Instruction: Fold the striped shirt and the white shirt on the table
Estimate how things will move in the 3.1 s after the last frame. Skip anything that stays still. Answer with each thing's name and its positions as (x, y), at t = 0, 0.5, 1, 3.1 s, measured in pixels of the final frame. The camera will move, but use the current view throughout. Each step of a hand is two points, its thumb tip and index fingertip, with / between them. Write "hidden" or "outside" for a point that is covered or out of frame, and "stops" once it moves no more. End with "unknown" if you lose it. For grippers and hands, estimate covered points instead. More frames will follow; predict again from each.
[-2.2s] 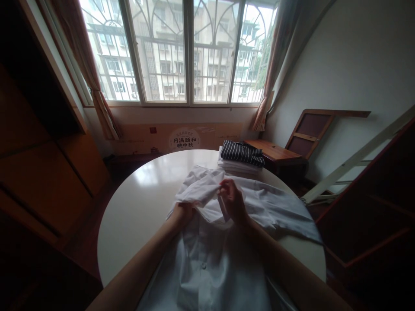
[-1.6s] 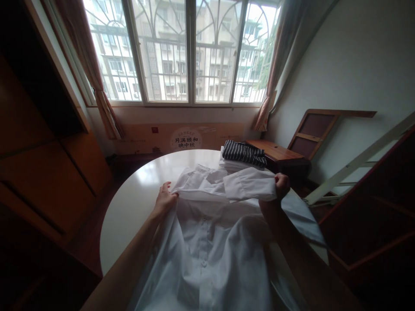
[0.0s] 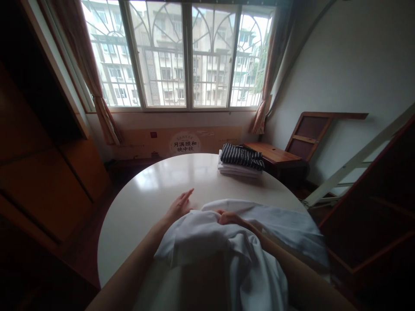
white button-up shirt: (240, 246) (246, 232) (228, 217) (215, 233)
left hand: (192, 207)/(196, 192) (214, 230)/(212, 229) (178, 190)/(185, 190) (156, 176)/(149, 176)

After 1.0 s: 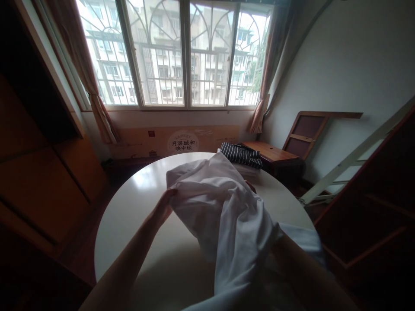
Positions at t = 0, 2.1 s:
white button-up shirt: (227, 216) (214, 232)
left hand: (177, 189)/(184, 188) (154, 175)/(147, 175)
right hand: (239, 183)/(233, 187) (265, 183)/(263, 187)

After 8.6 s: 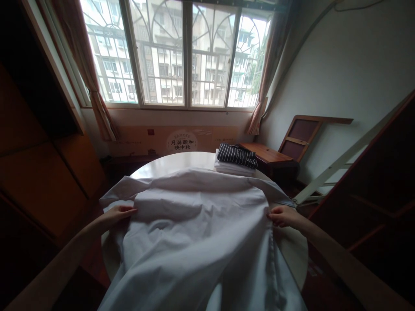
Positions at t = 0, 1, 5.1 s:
white button-up shirt: (201, 233) (199, 232) (200, 205)
right hand: (264, 217)/(270, 219) (266, 197)/(271, 203) (266, 201)/(264, 201)

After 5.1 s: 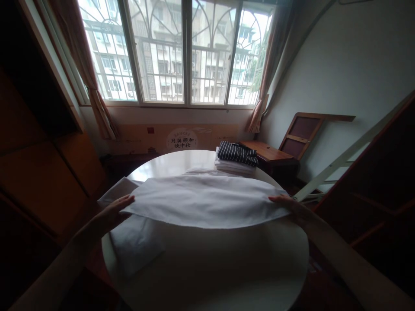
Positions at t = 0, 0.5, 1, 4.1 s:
white button-up shirt: (201, 203) (201, 209) (200, 210) (197, 212)
right hand: (268, 199)/(265, 199) (262, 188)/(262, 194) (257, 187)/(257, 187) (257, 188)/(261, 187)

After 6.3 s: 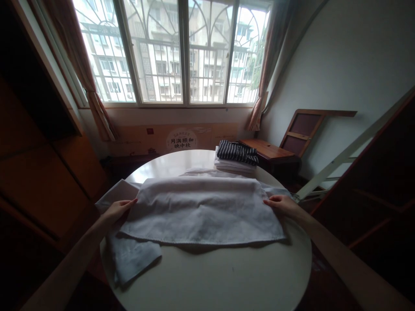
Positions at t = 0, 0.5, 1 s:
left hand: (142, 202)/(139, 207) (140, 202)/(136, 203) (137, 209)/(136, 210)

